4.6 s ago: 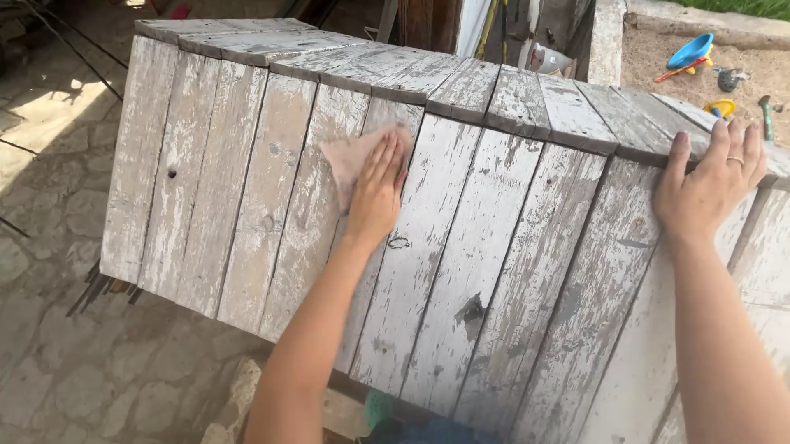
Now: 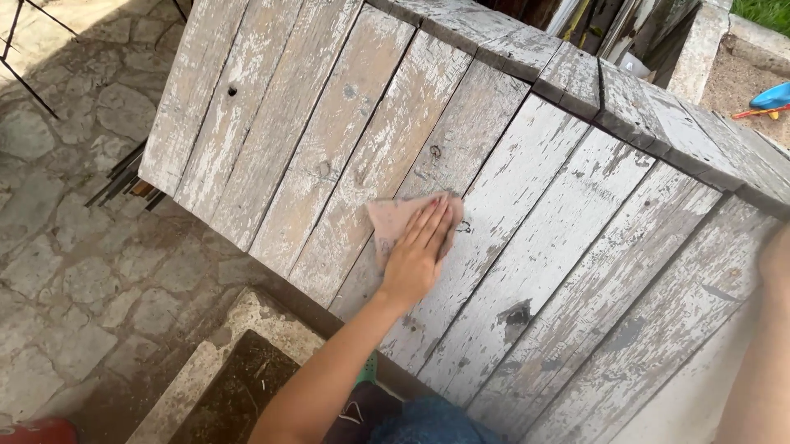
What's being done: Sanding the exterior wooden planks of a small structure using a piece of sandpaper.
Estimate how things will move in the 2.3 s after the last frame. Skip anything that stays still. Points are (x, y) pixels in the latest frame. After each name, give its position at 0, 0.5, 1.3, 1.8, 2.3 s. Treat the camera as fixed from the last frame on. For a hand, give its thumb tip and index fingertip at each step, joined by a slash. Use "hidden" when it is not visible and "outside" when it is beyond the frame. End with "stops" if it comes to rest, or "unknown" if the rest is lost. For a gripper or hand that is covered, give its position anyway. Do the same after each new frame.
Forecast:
pink and red sandpaper sheet: (409, 227) (457, 173) (442, 157) (465, 127) (454, 150)
left hand: (448, 245)/(453, 212) (506, 186)/(507, 149) (483, 169)/(484, 136) (505, 129)/(505, 94) (469, 179)/(502, 143)

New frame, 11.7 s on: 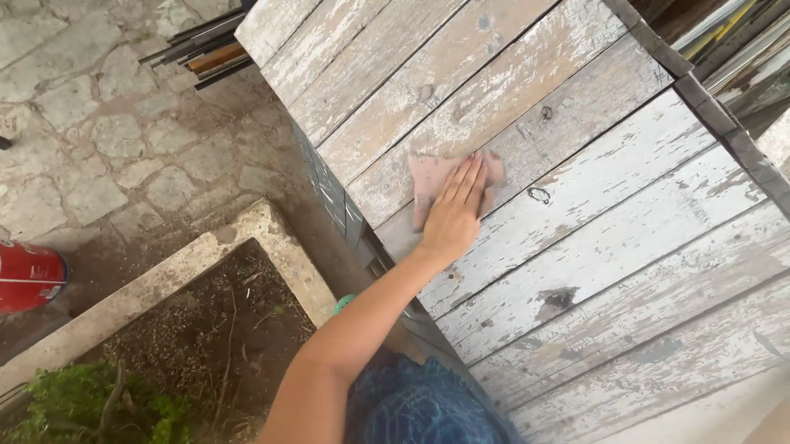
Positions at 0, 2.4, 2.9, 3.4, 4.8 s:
pink and red sandpaper sheet: (449, 183) (472, 179) (184, 385) (361, 307) (446, 196)
left hand: (479, 205)/(487, 167) (483, 213)/(503, 173) (205, 380)/(207, 341) (354, 329)/(363, 308) (282, 232)/(295, 216)

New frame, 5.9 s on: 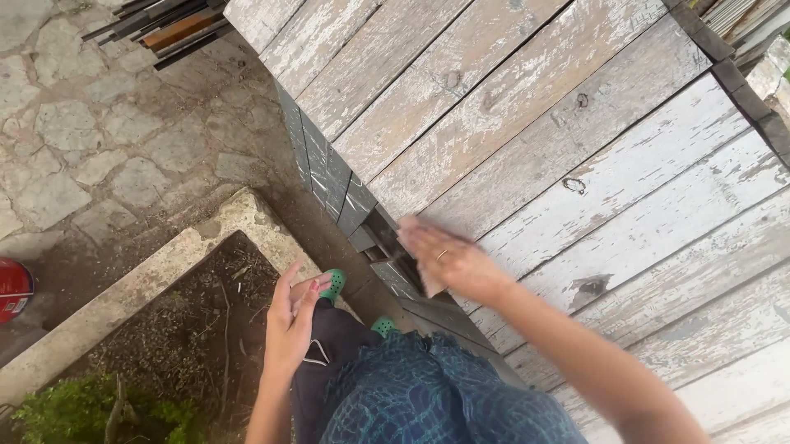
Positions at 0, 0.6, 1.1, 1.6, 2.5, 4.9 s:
pink and red sandpaper sheet: (432, 255) (451, 227) (490, 215) (591, 103) (651, 55) (617, 81)
left hand: (312, 289)/(303, 261) (308, 292)/(295, 262) (281, 283)/(268, 252) (281, 273)/(272, 246) (308, 260)/(300, 232) (307, 231)/(304, 202)
right hand: (431, 255)/(420, 242) (468, 242)/(451, 236) (495, 240)/(483, 228) (545, 138)/(565, 118) (594, 88)/(650, 34) (587, 109)/(617, 56)

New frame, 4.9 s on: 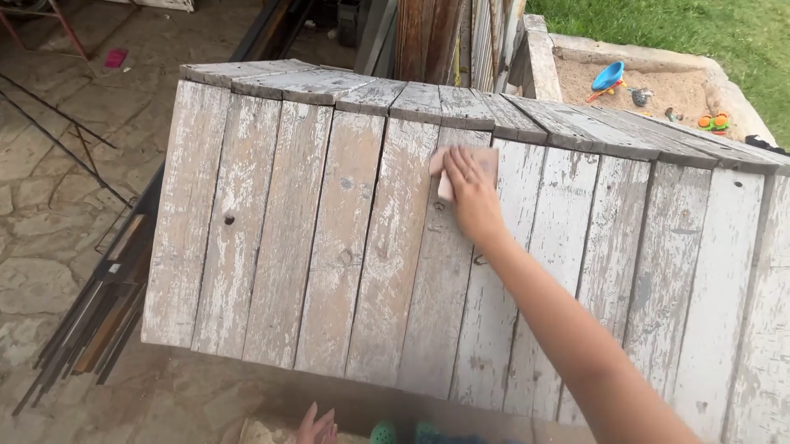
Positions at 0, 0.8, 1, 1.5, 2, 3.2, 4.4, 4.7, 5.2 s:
pink and red sandpaper sheet: (462, 169) (462, 188) (435, 258) (382, 322) (378, 156) (429, 234) (445, 282) (469, 196) (481, 166)
left hand: (332, 434)/(313, 408) outside/(347, 434) (412, 414)/(382, 373) (388, 322)/(387, 317) (398, 180)/(417, 157) (431, 268)/(456, 256) (436, 285)/(460, 277) (464, 209)/(477, 188) (482, 187)/(495, 171)
right hand: (459, 196)/(447, 157) (472, 192)/(457, 167) (450, 240)/(438, 239) (395, 326)/(385, 329) (409, 335)/(378, 342) (547, 411)/(523, 391) (403, 441)/(423, 423) (414, 435)/(432, 419) (422, 421)/(439, 406)

